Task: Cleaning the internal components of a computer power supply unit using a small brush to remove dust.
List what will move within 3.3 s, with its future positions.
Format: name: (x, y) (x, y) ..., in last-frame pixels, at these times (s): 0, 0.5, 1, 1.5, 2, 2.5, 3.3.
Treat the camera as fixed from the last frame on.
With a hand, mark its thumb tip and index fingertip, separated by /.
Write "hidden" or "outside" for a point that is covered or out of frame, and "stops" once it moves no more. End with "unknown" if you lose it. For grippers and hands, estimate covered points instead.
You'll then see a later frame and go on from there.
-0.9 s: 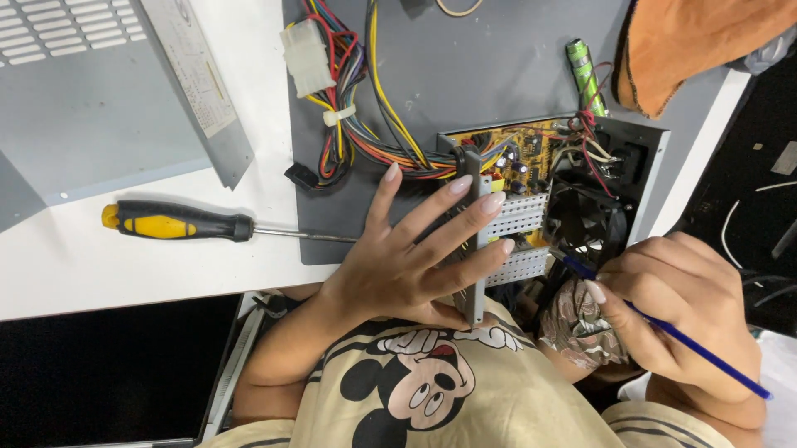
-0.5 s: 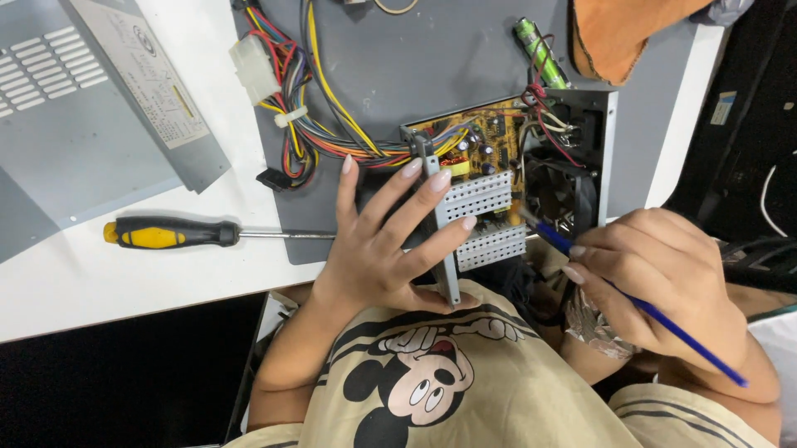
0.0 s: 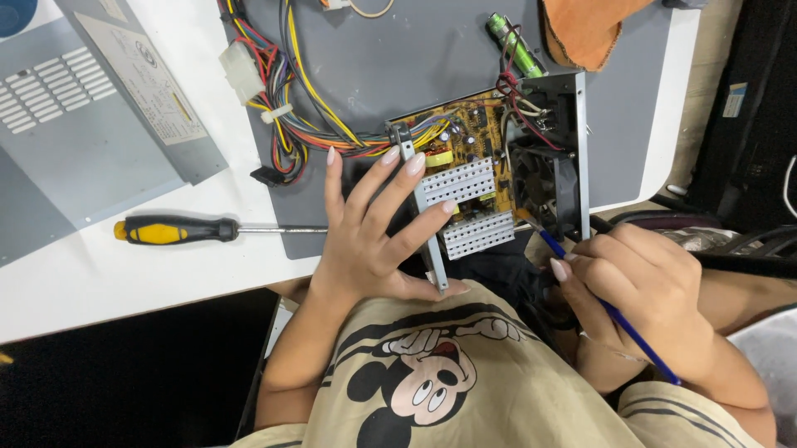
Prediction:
open computer power supply unit with cables: (493, 178) (492, 183) (501, 198) (512, 219) (481, 213) (578, 240) (660, 191)
small blue paintbrush: (604, 302) (590, 276) (634, 292) (638, 192) (579, 202) (676, 270) (675, 234)
left hand: (463, 296)/(450, 206) (462, 303)/(450, 206) (470, 302)/(452, 214) (465, 345)/(465, 230) (404, 238)/(379, 195) (549, 275)/(454, 153) (614, 264)/(674, 203)
right hand: (558, 260)/(582, 276) (550, 243)/(585, 265) (580, 270)/(594, 284) (574, 205)/(615, 179) (528, 203)/(575, 198) (603, 267)/(654, 295) (631, 214)/(657, 250)

